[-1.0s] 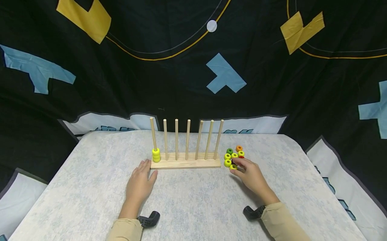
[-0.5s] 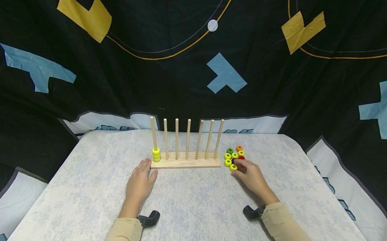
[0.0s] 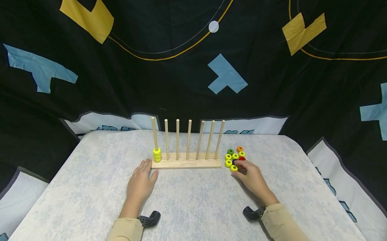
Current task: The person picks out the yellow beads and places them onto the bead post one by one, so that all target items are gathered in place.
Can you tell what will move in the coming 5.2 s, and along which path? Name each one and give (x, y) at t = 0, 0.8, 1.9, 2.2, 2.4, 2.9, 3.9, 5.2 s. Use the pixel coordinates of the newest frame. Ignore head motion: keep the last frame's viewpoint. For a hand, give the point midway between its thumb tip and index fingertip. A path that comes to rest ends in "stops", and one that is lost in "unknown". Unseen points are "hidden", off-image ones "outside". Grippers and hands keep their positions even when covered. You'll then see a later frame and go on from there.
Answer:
yellow bead: (234, 168) (234, 169) (216, 164) (206, 161) (199, 159) (187, 145) (178, 117) (153, 115)
right hand: (228, 167) (226, 168) (209, 164) (199, 161) (192, 159) (180, 146) (172, 117) (147, 115)

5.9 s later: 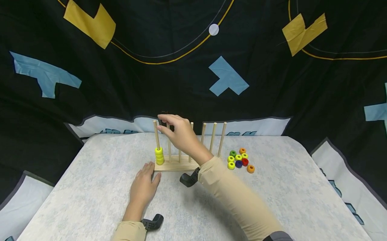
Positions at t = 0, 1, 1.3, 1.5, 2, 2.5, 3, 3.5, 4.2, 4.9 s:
right hand: (154, 123) (175, 152) (184, 157) (190, 160) (205, 165) (221, 163) (227, 164) (226, 165) (225, 165) (223, 162)

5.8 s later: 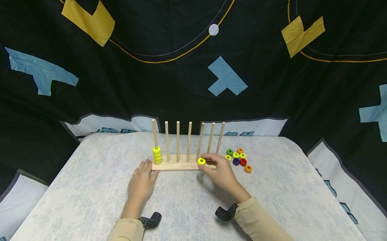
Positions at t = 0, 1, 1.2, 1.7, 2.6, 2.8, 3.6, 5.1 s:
yellow bead: (201, 161) (183, 131) (182, 125) (177, 116) (155, 117) (154, 118) (156, 147) (156, 147)
right hand: (195, 161) (178, 131) (177, 125) (171, 116) (150, 116) (149, 118) (149, 118) (192, 163)

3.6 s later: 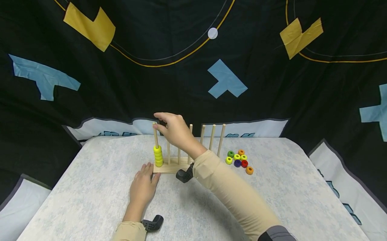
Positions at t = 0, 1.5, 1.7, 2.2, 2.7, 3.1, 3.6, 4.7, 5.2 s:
yellow bead: (229, 160) (229, 160) (229, 160) (229, 160) (228, 161) (227, 160) (228, 161) (230, 163) (221, 168)
right hand: (150, 121) (193, 165) (204, 164) (224, 158) (225, 160) (222, 159) (221, 159) (221, 161) (213, 167)

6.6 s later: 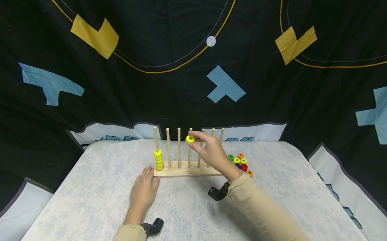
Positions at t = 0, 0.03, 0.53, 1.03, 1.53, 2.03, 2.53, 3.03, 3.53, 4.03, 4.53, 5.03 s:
yellow bead: (190, 139) (190, 139) (183, 126) (171, 120) (158, 123) (156, 125) (157, 148) stops
right hand: (184, 139) (183, 138) (176, 127) (165, 120) (152, 123) (149, 126) (151, 126) (158, 137) (168, 159) (188, 171) (214, 168) (238, 157)

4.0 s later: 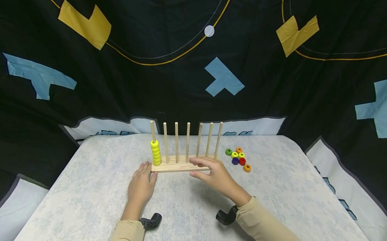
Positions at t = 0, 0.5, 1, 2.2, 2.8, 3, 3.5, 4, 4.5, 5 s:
yellow bead: (241, 155) (241, 155) (241, 155) (240, 154) (243, 155) (244, 155) (244, 155) (245, 155) (247, 151) (225, 152)
right hand: (185, 167) (212, 163) (236, 152) (236, 152) (240, 151) (240, 152) (239, 153) (240, 154) (240, 150) (220, 151)

